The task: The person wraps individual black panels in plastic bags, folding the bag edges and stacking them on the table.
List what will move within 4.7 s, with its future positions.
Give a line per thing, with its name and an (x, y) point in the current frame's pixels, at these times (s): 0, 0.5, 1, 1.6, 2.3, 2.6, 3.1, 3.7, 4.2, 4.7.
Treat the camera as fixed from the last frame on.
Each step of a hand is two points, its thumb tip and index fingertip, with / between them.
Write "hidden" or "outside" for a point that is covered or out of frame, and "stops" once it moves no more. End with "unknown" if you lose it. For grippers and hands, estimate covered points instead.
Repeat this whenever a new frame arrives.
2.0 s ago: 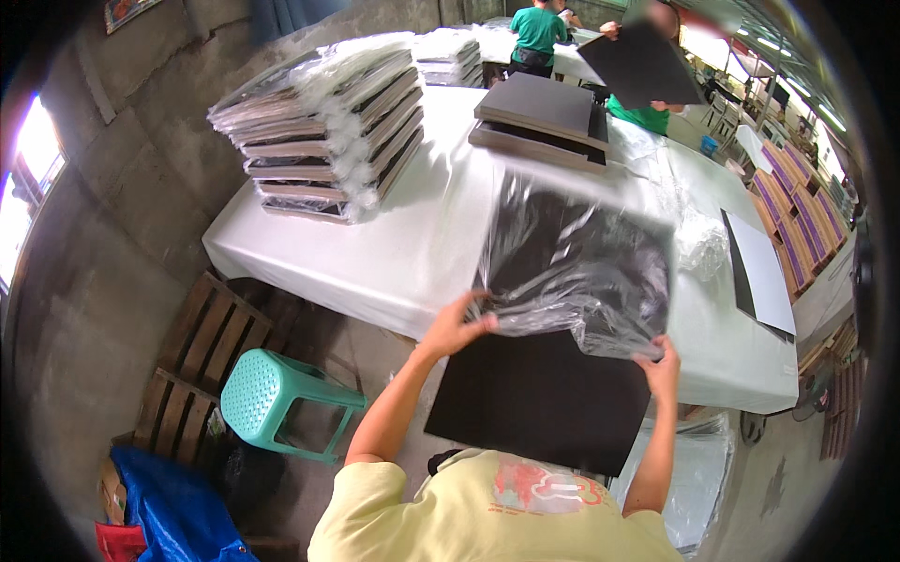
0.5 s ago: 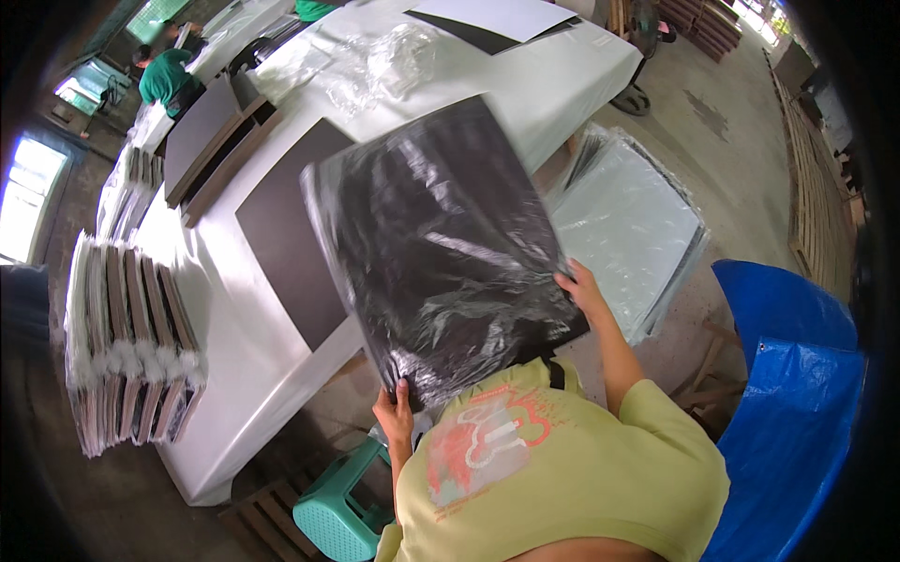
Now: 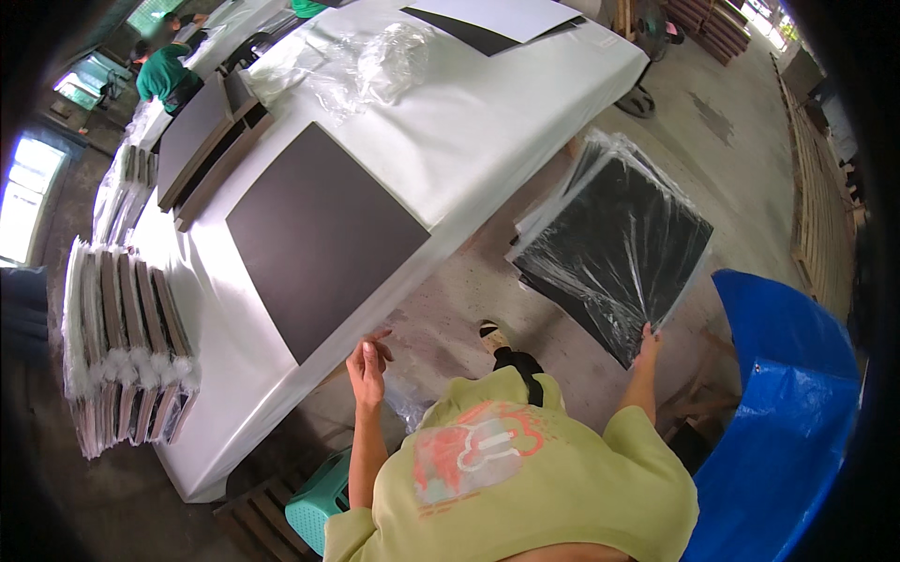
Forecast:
black and white panel: (615, 250) (592, 282) stops
clear plastic bag: (617, 247) (594, 278) stops
clear plastic bag: (402, 403) (376, 378) (378, 372) (388, 367) (371, 377) (327, 419) (359, 349) (376, 310) (384, 301) (366, 377)
left hand: (365, 343)/(388, 336) (263, 375)/(281, 299) (341, 337)/(328, 323) (359, 324)/(358, 317) (324, 346)/(341, 345) (225, 447)/(221, 417) (320, 468)/(296, 423) (326, 454)/(331, 418) (304, 427)/(308, 408) (307, 489)/(294, 426)
right hand: (647, 322)/(650, 321) (484, 285)/(483, 261) (353, 314)/(353, 309) (356, 316)/(359, 306) (362, 338)/(359, 331) (485, 376)/(457, 374) (437, 176)/(429, 147) (383, 341)/(368, 318) (399, 359)/(384, 341) (463, 234)/(457, 240)

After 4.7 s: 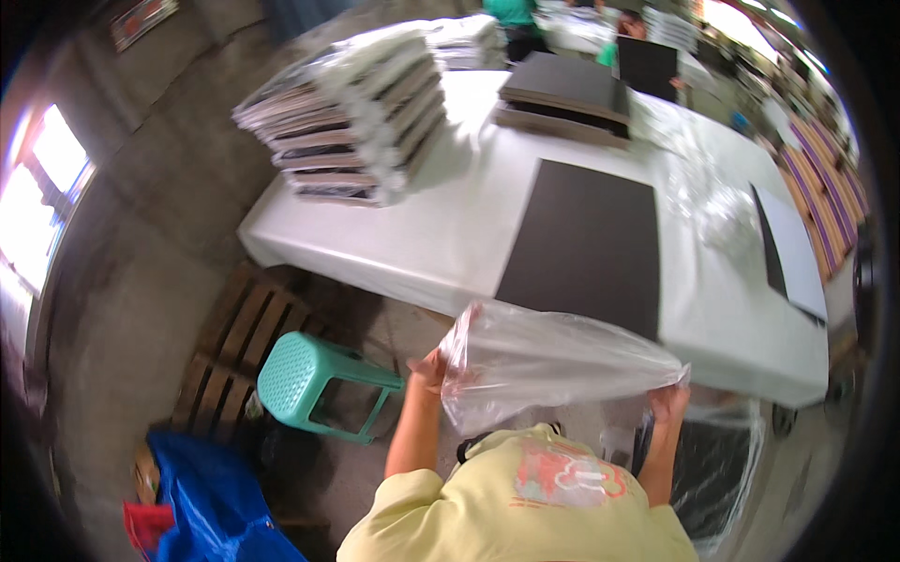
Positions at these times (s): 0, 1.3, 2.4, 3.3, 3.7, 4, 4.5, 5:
black and white panel: (588, 246) (590, 280) (614, 301) (614, 297) (593, 340) (596, 342) (625, 362) (685, 486)
clear plastic bag: (551, 365) (569, 371) (624, 312) (627, 255) (604, 309) (598, 338) (633, 360) (686, 488)
left hand: (416, 364)/(469, 324) (475, 342)/(486, 334) (448, 249)/(456, 237) (509, 309)/(499, 284) (472, 351)/(470, 343) (446, 413)/(452, 393) (489, 382)/(491, 357) (621, 436)/(640, 426)
right hand: (678, 369)/(671, 367) (662, 383)/(670, 371) (744, 334)/(746, 299) (676, 351)/(693, 341) (665, 405)/(668, 407) (634, 472)/(640, 470) (648, 421)/(656, 409) (629, 554)/(628, 558)

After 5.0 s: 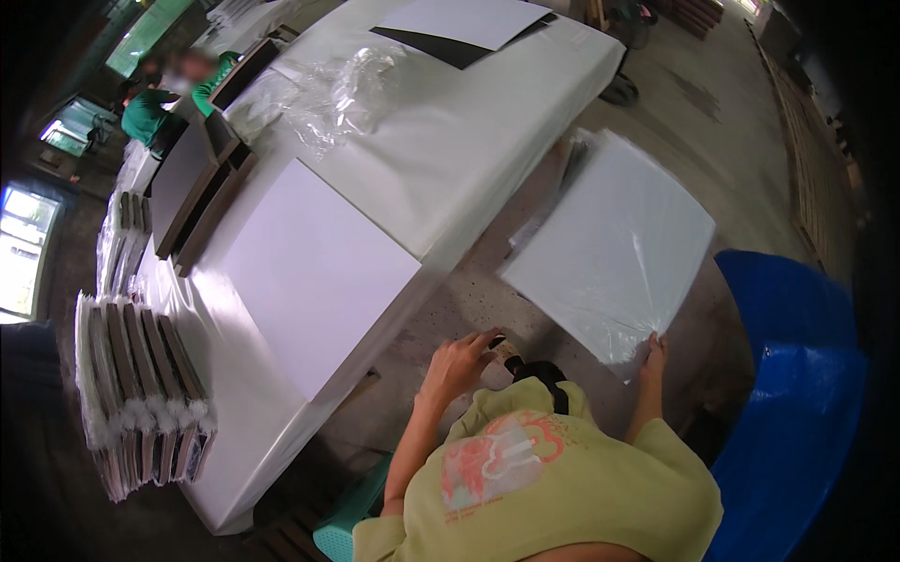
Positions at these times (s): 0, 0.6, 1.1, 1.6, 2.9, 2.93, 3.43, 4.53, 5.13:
clear plastic bag: hidden hidden hidden hidden (418, 118) (419, 117) (443, 127) (402, 118) (390, 312)
bundle of clear plastic bags: (347, 96) (347, 96) (347, 96) (349, 85) (358, 110) (359, 110) (351, 112) (361, 124) (361, 124)
left hand: (490, 356)/(493, 328) (430, 322)/(425, 298) (363, 193)/(352, 173) (366, 116)/(348, 95) (424, 137)/(398, 104) (424, 140)/(395, 104) (419, 123)/(403, 90) (439, 133)/(430, 52) (398, 365)/(360, 354)
right hand: (652, 332)/(658, 329) (629, 276)/(632, 268) (392, 145)/(395, 125) (387, 99)/(395, 91) (433, 123)/(433, 110) (436, 121)/(438, 108) (460, 122)/(457, 123) (491, 151)/(495, 120) (363, 321)/(343, 290)

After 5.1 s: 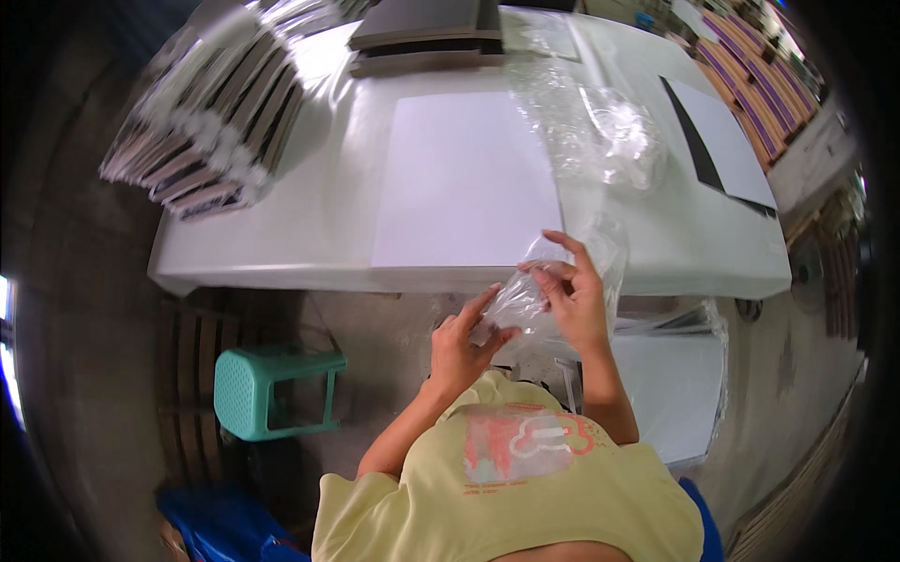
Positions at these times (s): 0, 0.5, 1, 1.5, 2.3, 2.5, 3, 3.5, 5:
clear plastic bag: (555, 288) (466, 330) (394, 343) (363, 355) (464, 358) (390, 346) (346, 374) (357, 336) (451, 329)
left hand: (507, 325)/(491, 288) (418, 319)/(419, 314) (409, 329)/(410, 324) (407, 330)/(408, 326) (356, 387)/(357, 386) (259, 324)/(275, 305) (297, 304)/(307, 285) (358, 324)/(373, 303) (361, 325)/(370, 304)
right hand: (537, 273)/(544, 237) (425, 296)/(427, 305) (427, 305)/(438, 288) (419, 318)/(432, 289) (631, 270)/(617, 284) (581, 292)/(553, 295) (649, 312)/(619, 261) (576, 352)/(527, 341) (578, 338)/(576, 311)

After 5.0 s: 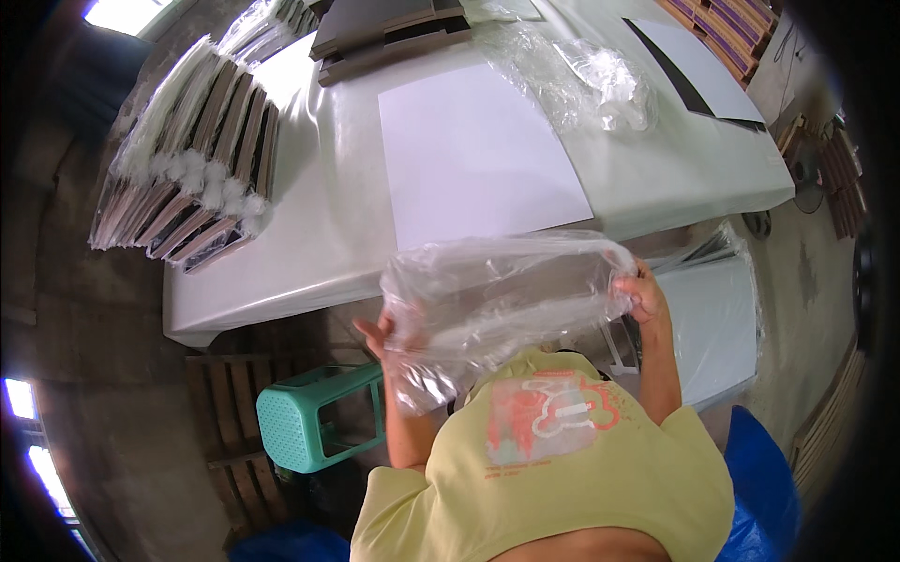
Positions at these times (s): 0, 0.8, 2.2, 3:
black and white panel: (478, 157) (475, 160) (478, 75) (438, 64)
clear plastic bag: (499, 306) (490, 253) (479, 32) outside
left hand: (407, 325)/(409, 302) (402, 265)/(392, 248) (309, 132)/(300, 125) (252, 108)/(239, 103)
right hand: (623, 285)/(614, 259) (584, 231)/(589, 207) (667, 73)/(665, 63) (675, 61)/(661, 60)

